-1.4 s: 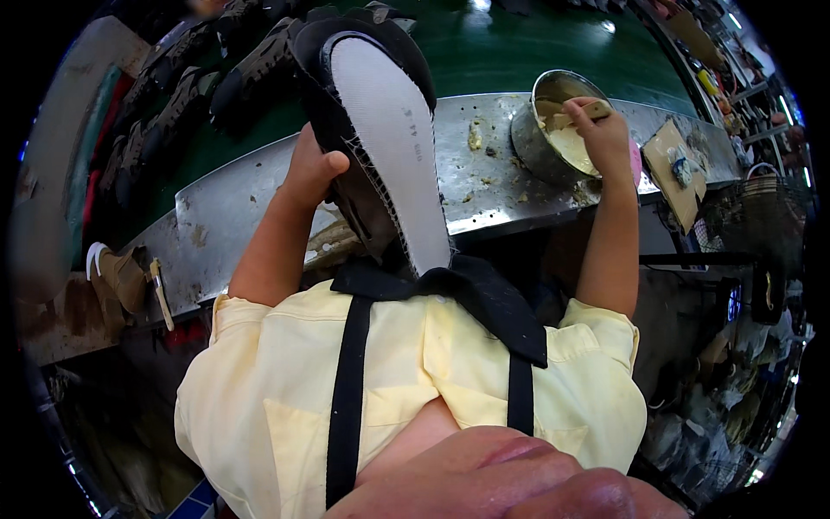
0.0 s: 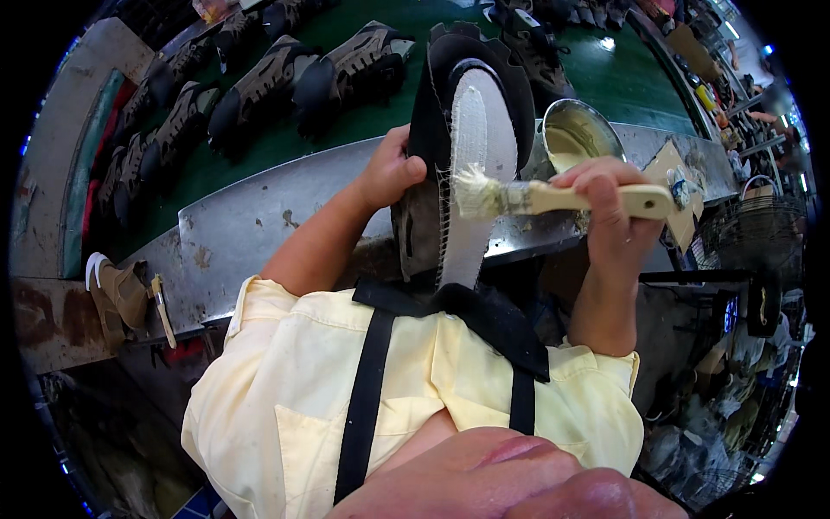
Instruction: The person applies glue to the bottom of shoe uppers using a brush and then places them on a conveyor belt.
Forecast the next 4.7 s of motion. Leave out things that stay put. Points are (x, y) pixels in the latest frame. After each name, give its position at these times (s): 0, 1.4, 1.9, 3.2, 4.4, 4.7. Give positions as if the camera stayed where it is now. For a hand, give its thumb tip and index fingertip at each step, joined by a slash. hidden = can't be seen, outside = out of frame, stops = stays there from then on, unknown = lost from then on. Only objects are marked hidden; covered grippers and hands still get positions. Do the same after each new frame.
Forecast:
wooden-handled glue brush: (558, 197) (594, 219) (593, 197) (623, 115) (606, 129) (559, 165)
gray and black shoe upper: (464, 156) (471, 168) (478, 168) (495, 190) (497, 182) (487, 177)
left hand: (420, 168)/(457, 136) (429, 188)/(460, 146) (435, 182)/(467, 145) (451, 192)/(487, 155) (444, 178)/(500, 147) (434, 165)/(493, 139)
right hand: (607, 176)/(589, 175) (606, 221)/(609, 217) (598, 192)/(601, 187) (656, 123)/(646, 105) (622, 137)/(619, 124) (568, 181)/(575, 174)

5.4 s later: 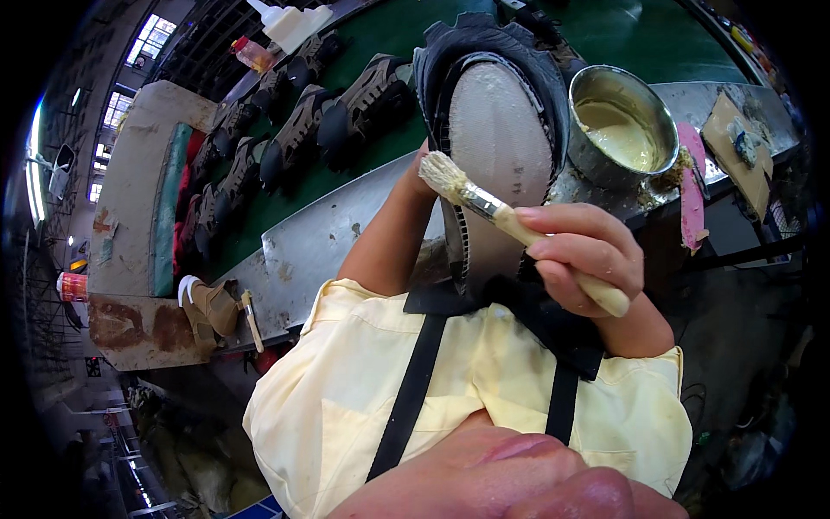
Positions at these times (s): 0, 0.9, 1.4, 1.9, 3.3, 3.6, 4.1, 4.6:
wooden-handled glue brush: (516, 227) (599, 70) (563, 169) (642, 101) (655, 97) (680, 159) (671, 202) (690, 215)
gray and black shoe upper: (493, 156) (526, 164) (491, 155) (522, 154) (444, 85) (408, 97) (357, 158) (401, 68)
left hand: (422, 155)/(487, 117) (458, 169)/(545, 97) (431, 144)/(487, 123) (471, 148)/(522, 102) (488, 123)/(431, 40) (448, 112)/(372, 54) (296, 147)/(309, 142) (359, 81)/(381, 73)
right hand: (536, 260)/(542, 240) (618, 83)/(625, 68) (580, 208)/(588, 188) (680, 122)/(662, 114) (712, 148)/(693, 123) (726, 198)/(711, 179) (709, 218)/(696, 207) (729, 229)/(714, 221)

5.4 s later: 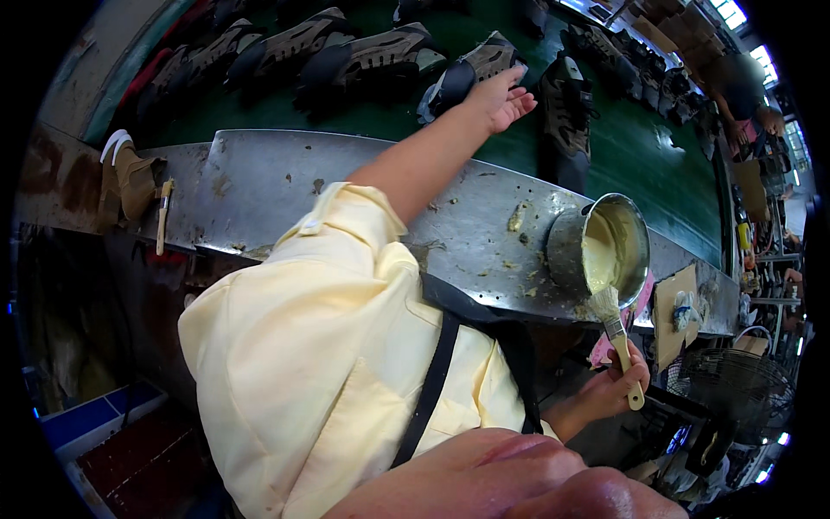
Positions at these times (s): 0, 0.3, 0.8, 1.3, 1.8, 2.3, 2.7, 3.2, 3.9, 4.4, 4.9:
wooden-handled glue brush: (617, 340) (617, 341) (624, 363) (638, 329) (613, 261) (639, 286) (661, 291) (586, 300) (622, 312) (636, 236) (627, 280)
gray and black shoe upper: (565, 119) (565, 119) (570, 116) (573, 65) (435, 113) (506, 219) (518, 228) (523, 221) (519, 229) stops
left hand: (514, 67)/(516, 80) (555, 139)/(557, 121) (543, 139)/(591, 161) (599, 65)/(596, 34) (398, 43)/(441, 49) (508, 195)/(523, 190) (504, 183)/(535, 184) (510, 170)/(544, 189) (497, 181)/(538, 189) (505, 180)/(542, 193) (509, 182)/(535, 199)
right hand: (641, 369)/(633, 356) (639, 374)/(631, 360) (644, 387)/(637, 376) (653, 344)/(650, 338) (618, 250)/(616, 253) (665, 294)/(652, 285) (693, 312)/(677, 298) (635, 291)/(612, 289) (663, 331)/(644, 323) (688, 235)/(659, 227) (667, 295)/(646, 287)

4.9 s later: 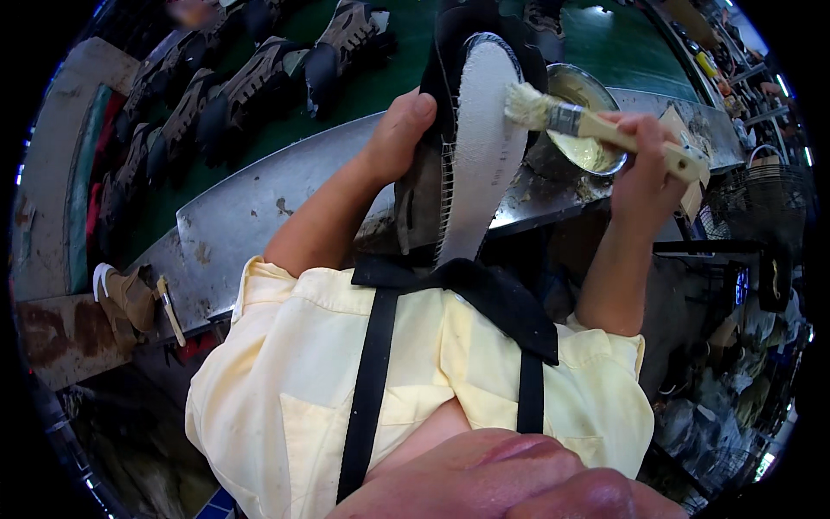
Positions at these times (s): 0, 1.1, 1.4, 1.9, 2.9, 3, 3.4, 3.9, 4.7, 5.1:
wooden-handled glue brush: (599, 128) (606, 121) (597, 89) (613, 170) (624, 66) (639, 60) (631, 80) (632, 70) (599, 63) (556, 79)
gray and black shoe upper: (473, 136) (482, 139) (487, 140) stops
left hand: (425, 97)/(470, 104) (449, 105)/(478, 107) (450, 105)/(481, 106) (463, 112)/(490, 105) (461, 111)/(495, 106) (466, 112)/(498, 107) (469, 113)/(495, 110) (454, 112)/(491, 105) (437, 115)/(500, 103) (414, 94)/(500, 90)
right hand: (649, 123)/(624, 126) (623, 125)/(623, 121) (627, 99)/(619, 90) (628, 151)/(622, 155) (626, 33)/(623, 37) (650, 31)/(642, 31) (649, 59)/(642, 54) (668, 56)/(654, 53) (629, 66)/(628, 58) (573, 102)/(587, 86)

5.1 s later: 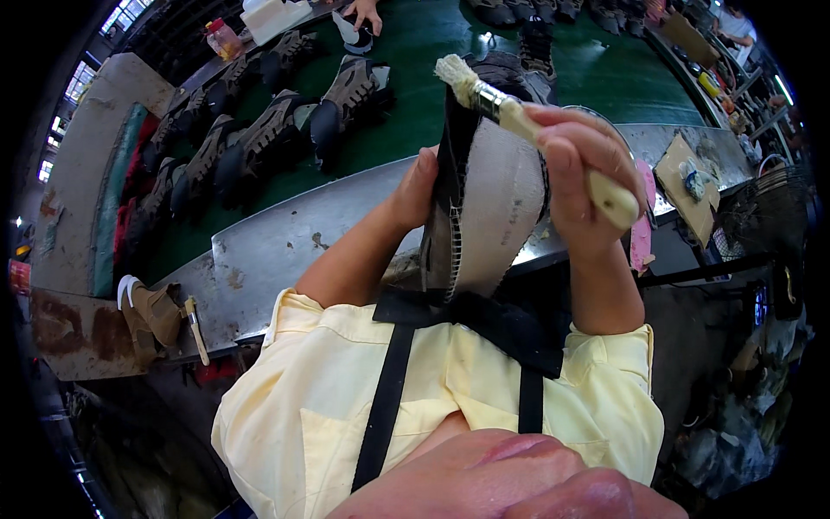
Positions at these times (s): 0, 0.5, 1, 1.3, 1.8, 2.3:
wooden-handled glue brush: (525, 125) (550, 107) (527, 176) (524, 257) (625, 227) (663, 245)
gray and black shoe upper: (486, 186) (497, 179) (489, 171) (476, 161) (411, 168) (409, 71)
left hand: (419, 146)/(497, 136) (422, 132)/(497, 125) (402, 136)/(469, 134) (423, 146)/(466, 132) (368, 131)/(384, 129) (355, 92)/(377, 87)
right hand: (541, 142)/(551, 127) (563, 123)/(572, 113) (533, 225)/(545, 205) (545, 284)/(550, 267) (663, 241)/(650, 234) (696, 260)/(684, 252)

